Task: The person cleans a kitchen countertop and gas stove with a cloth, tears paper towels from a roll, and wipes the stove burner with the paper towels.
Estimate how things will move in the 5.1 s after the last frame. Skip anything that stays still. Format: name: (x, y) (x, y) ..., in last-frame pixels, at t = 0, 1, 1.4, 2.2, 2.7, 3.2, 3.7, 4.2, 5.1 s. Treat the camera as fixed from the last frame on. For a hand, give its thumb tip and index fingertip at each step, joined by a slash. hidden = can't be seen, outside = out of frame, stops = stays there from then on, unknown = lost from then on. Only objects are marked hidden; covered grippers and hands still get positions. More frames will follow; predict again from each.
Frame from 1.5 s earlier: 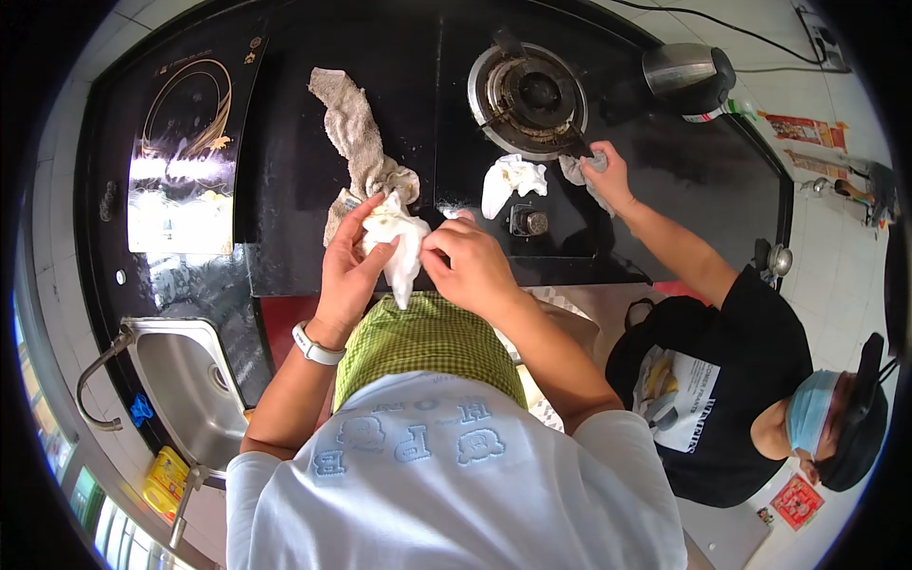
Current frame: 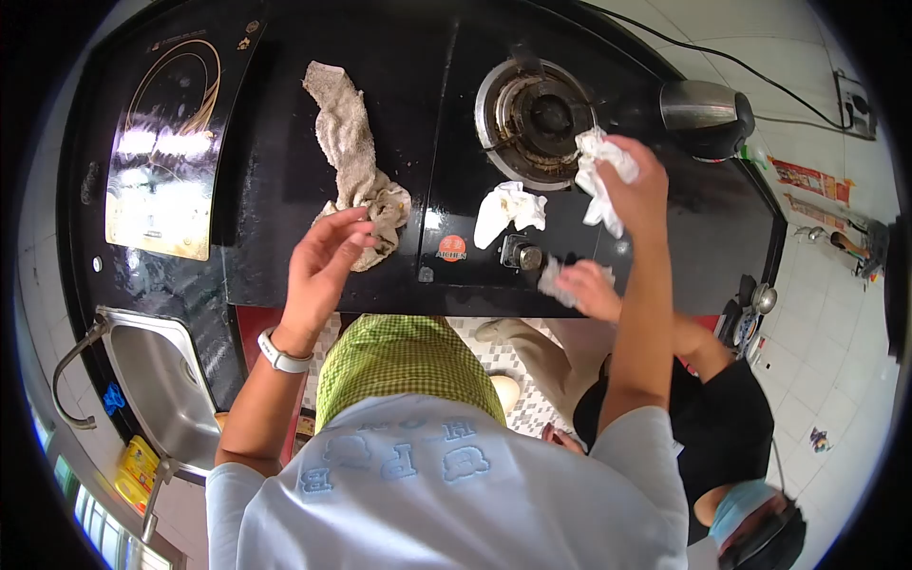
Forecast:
crumpled grease-stained white paper towel: (601, 174) (573, 94) (577, 108) (599, 74) (573, 100) (539, 136) (574, 163) (442, 263) (589, 279)
left hand: (363, 235)/(366, 209) (305, 210)/(309, 195) (315, 207)/(320, 192) (296, 216)/(300, 201) (286, 229)/(293, 216) (291, 238)/(298, 224) (296, 249)/(304, 235) (418, 281)/(425, 243) (574, 287)/(568, 257)
right hand: (601, 161)/(609, 134) (587, 85)/(568, 70) (581, 94)/(576, 84) (606, 66)/(612, 53) (575, 83)/(587, 74) (536, 117)/(548, 106) (589, 158)/(591, 125) (443, 275)/(461, 230) (587, 284)/(581, 246)

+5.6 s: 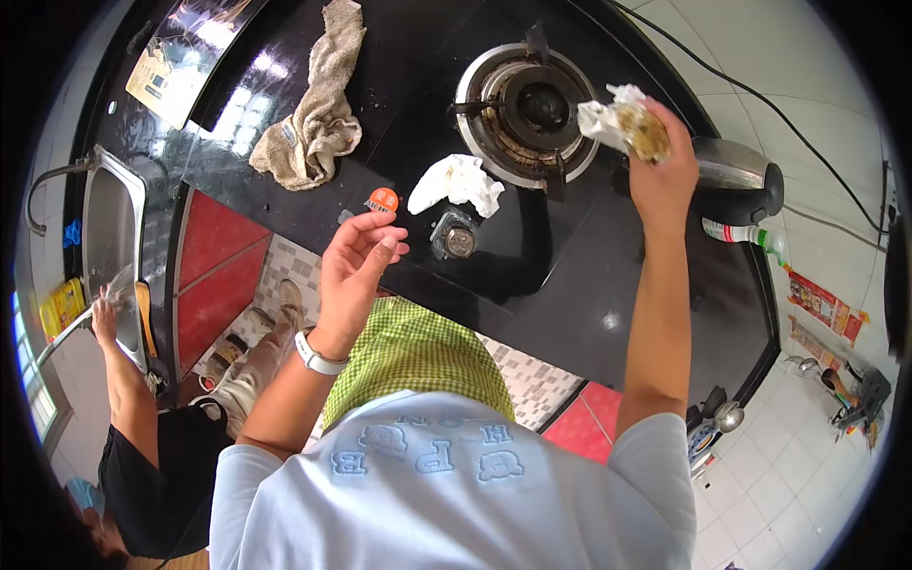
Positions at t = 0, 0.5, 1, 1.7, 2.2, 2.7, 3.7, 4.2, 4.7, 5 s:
crumpled grease-stained white paper towel: (626, 125) (553, 74) (639, 73) (629, 101) (574, 94) (568, 64) (506, 82) (613, 135) (476, 80) (514, 44)
left hand: (392, 235)/(391, 212) (342, 198)/(348, 183) (312, 194)/(320, 181) (310, 187)/(318, 175) (311, 189)/(320, 178) (301, 187)/(310, 176) (302, 186)/(312, 175) (339, 188)/(348, 176) (330, 212)/(339, 198) (284, 215)/(290, 200)
right hand: (636, 134)/(647, 100) (565, 75)/(568, 58) (617, 63)/(654, 61) (630, 81)/(644, 86) (596, 91)/(608, 79) (580, 78)/(586, 48) (522, 85)/(535, 76) (616, 130)/(625, 117) (496, 81)/(490, 67) (519, 32)/(526, 16)

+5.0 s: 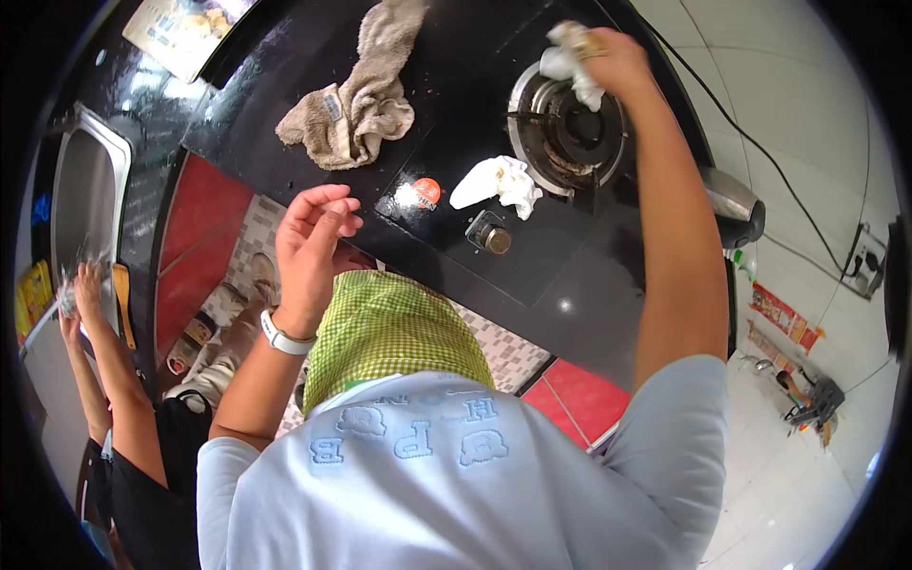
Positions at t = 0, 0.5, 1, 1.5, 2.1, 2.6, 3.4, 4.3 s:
crumpled grease-stained white paper towel: (573, 61) (586, 68) (542, 77) (599, 41) (520, 89) (529, 70) (511, 86) (618, 53)
left hand: (341, 202)/(346, 186) (357, 163)/(365, 153) (302, 157)/(310, 145) (299, 156)/(307, 143) (305, 155)/(313, 142) (307, 142)/(315, 130) (291, 158)/(299, 144) (305, 158)/(316, 142)
right hand: (583, 53)/(590, 38) (584, 69)/(594, 54) (554, 75)/(554, 58) (574, 40)/(587, 32) (535, 97)/(548, 80) (548, 84)/(543, 61) (532, 85)/(537, 73) (599, 47)/(613, 40)

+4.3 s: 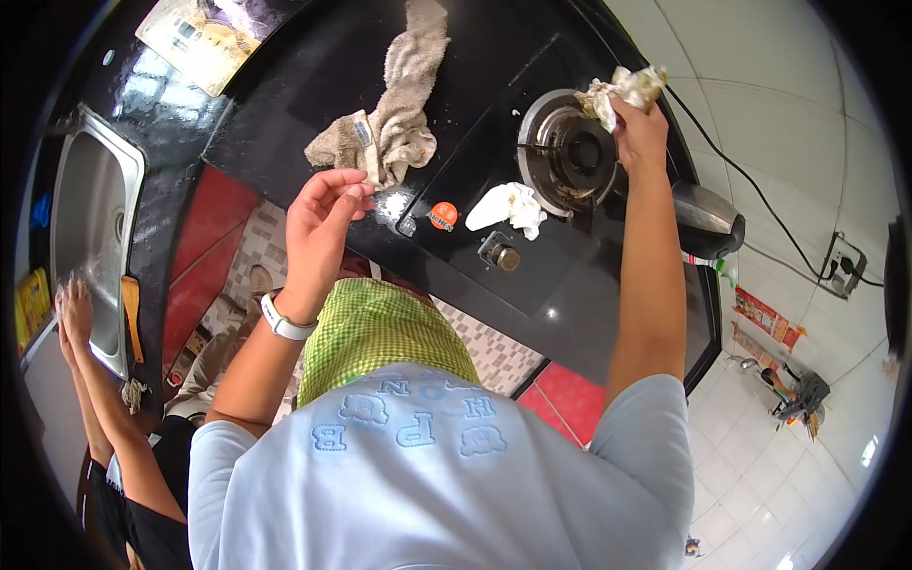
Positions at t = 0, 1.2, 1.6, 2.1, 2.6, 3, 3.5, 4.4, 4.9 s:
crumpled grease-stained white paper towel: (621, 94) (567, 115) (523, 176) (526, 190) (556, 209) (638, 252) (613, 173) (612, 173) (583, 231)
left hand: (357, 187)/(364, 172) (403, 182)/(408, 171) (486, 193)/(482, 160) (486, 193)/(490, 166) (518, 211)/(522, 189) (563, 277)/(598, 265) (539, 258)/(552, 245) (537, 262)/(547, 251) (529, 282)/(546, 271)
right hand: (605, 89)/(617, 82) (581, 119)/(562, 91) (518, 194)/(517, 155) (552, 240)/(553, 195) (547, 250)/(558, 203) (626, 262)/(637, 241) (611, 174)/(621, 166) (614, 170)/(619, 161) (588, 219)/(588, 207)

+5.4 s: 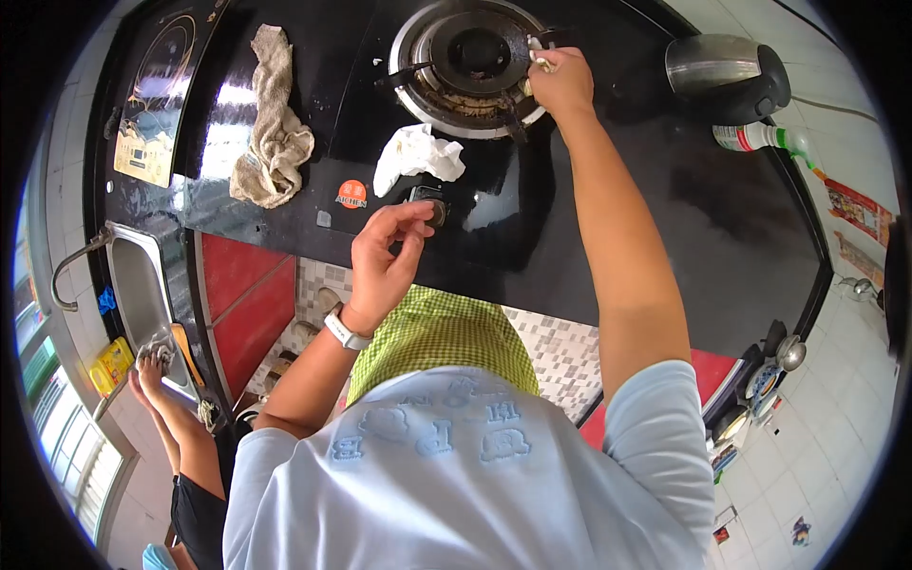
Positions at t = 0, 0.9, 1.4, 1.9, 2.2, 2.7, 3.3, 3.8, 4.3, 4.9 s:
crumpled grease-stained white paper towel: (537, 61) (537, 81) (554, 79) (536, 125) (563, 115) (531, 148) (574, 118) (514, 156) (513, 159) (505, 137)
left hand: (419, 224)/(427, 206) (414, 225)/(421, 208) (407, 216)/(416, 198) (379, 226)/(389, 207) (354, 239)/(361, 221) (382, 237)/(390, 220) (393, 231)/(402, 215) (358, 191)/(364, 169) (376, 92)/(374, 80) (353, 113)/(356, 93)
right hand: (532, 68)/(530, 59) (530, 76)/(531, 67) (543, 69)/(545, 60) (530, 105)/(531, 100) (547, 102)/(547, 97) (529, 142)/(523, 129) (598, 106)/(575, 82) (545, 157)/(531, 130) (535, 154)/(530, 142) (525, 133)/(519, 113)

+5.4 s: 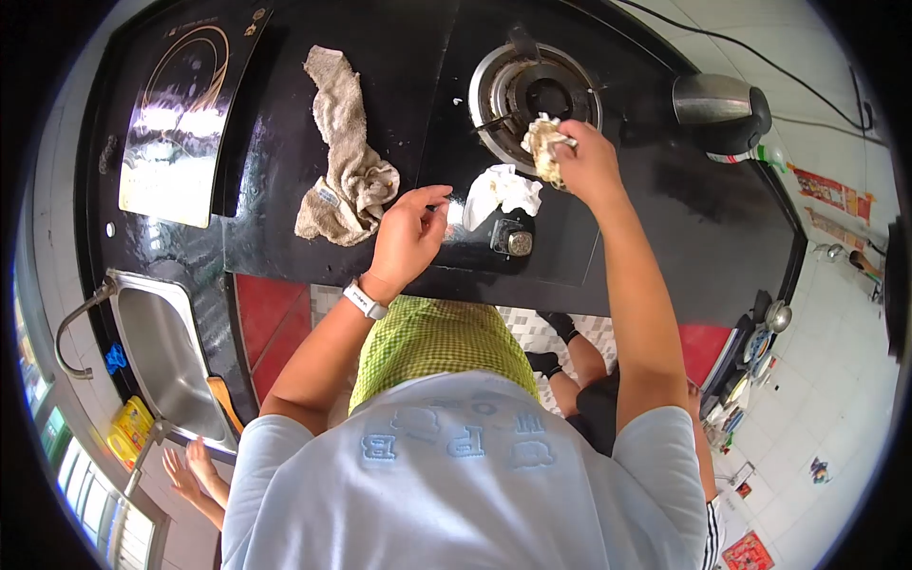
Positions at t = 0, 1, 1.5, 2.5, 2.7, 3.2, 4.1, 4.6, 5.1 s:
crumpled grease-stained white paper towel: (546, 145) (518, 133) (510, 134) (597, 132) (586, 133) (584, 108) (624, 221) (626, 332) (607, 414)
left hand: (445, 206)/(448, 188) (417, 218)/(419, 202) (434, 228)/(437, 213) (437, 225)/(440, 208) (459, 224)/(462, 210) (477, 216)/(479, 202) (447, 252)/(453, 235) (445, 310)/(452, 291) (486, 334)/(498, 309)
right hand: (560, 138)/(557, 123) (531, 146)/(522, 128) (520, 139)/(520, 136) (604, 128)/(592, 120) (589, 133)/(584, 122) (592, 94)/(585, 90) (622, 242)/(641, 210) (619, 357)/(644, 324) (600, 440)/(613, 417)

